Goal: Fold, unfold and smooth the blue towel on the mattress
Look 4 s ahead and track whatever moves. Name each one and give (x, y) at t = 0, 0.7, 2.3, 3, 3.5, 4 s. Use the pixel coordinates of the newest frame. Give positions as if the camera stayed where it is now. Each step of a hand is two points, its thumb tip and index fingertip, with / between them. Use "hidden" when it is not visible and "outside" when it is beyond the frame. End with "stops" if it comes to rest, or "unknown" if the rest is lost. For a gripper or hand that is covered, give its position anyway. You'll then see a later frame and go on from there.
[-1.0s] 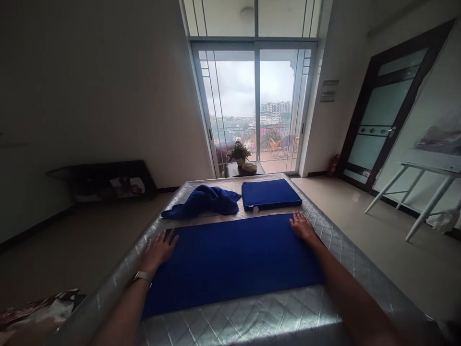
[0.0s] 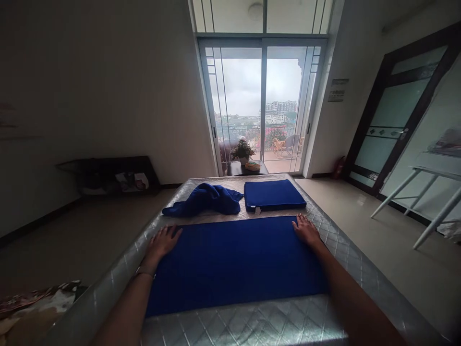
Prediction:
left hand: (180, 230)/(174, 225) (182, 230)/(176, 224) (245, 230)/(243, 222) unknown
right hand: (293, 222)/(298, 215) (273, 221)/(275, 215) (296, 222)/(302, 215) unknown

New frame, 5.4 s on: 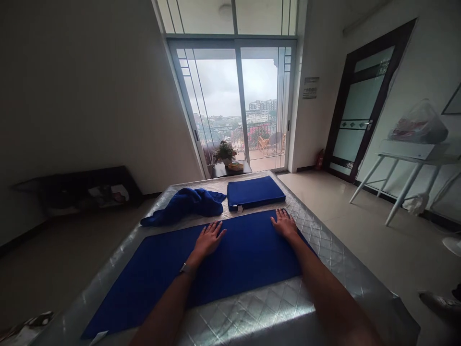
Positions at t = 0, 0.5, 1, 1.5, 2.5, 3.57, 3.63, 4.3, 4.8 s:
left hand: (225, 231)/(222, 222) (167, 240)/(165, 232) (170, 238)/(165, 231) (170, 237)/(165, 231) (172, 238)/(172, 233) unknown
right hand: (272, 217)/(277, 209) (273, 217)/(278, 209) (273, 216)/(280, 210) (210, 234)/(217, 223) (273, 216)/(279, 208) (273, 216)/(279, 208) (273, 216)/(279, 208) (211, 233)/(216, 223) (262, 219)/(265, 211)

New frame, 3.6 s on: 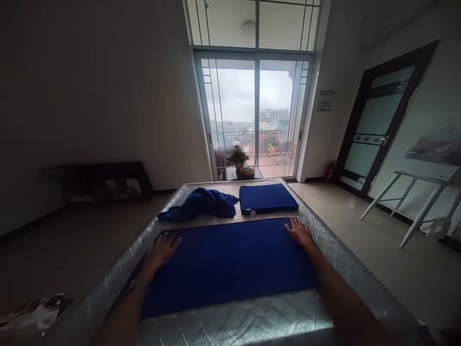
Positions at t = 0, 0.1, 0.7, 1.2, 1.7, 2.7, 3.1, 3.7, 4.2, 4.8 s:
right hand: (286, 225)/(292, 217) (286, 225)/(292, 217) (226, 235)/(229, 225) (275, 226)/(278, 219) (287, 225)/(291, 218) (287, 225)/(291, 218) (288, 225)/(292, 218) (236, 233)/(239, 224) (291, 225)/(296, 217) (290, 225)/(294, 217)

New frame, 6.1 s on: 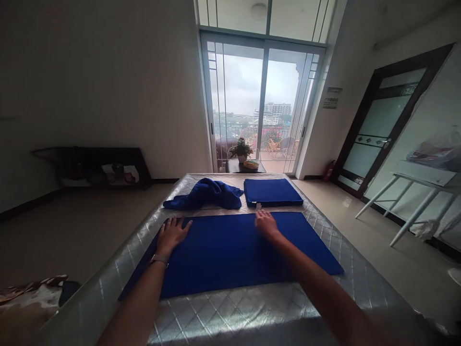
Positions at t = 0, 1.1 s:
right hand: (257, 219)/(256, 212) (290, 218)/(294, 212)

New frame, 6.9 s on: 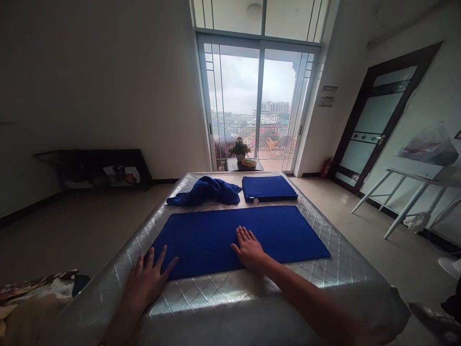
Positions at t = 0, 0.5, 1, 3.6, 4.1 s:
right hand: (232, 244)/(237, 230) (301, 237)/(306, 227) (303, 238)/(307, 227) (288, 221)/(292, 213) (288, 221)/(293, 213)

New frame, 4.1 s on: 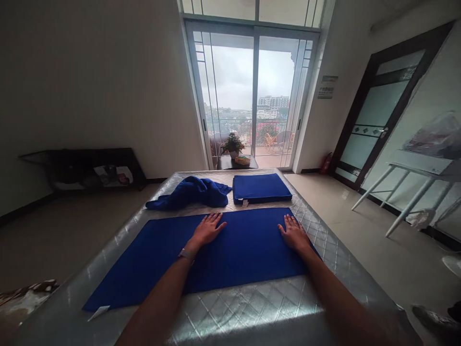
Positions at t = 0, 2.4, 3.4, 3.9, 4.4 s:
right hand: (280, 225)/(286, 216) (278, 215)/(284, 207) (278, 215)/(284, 208) (226, 222)/(229, 212) (261, 215)/(266, 207)

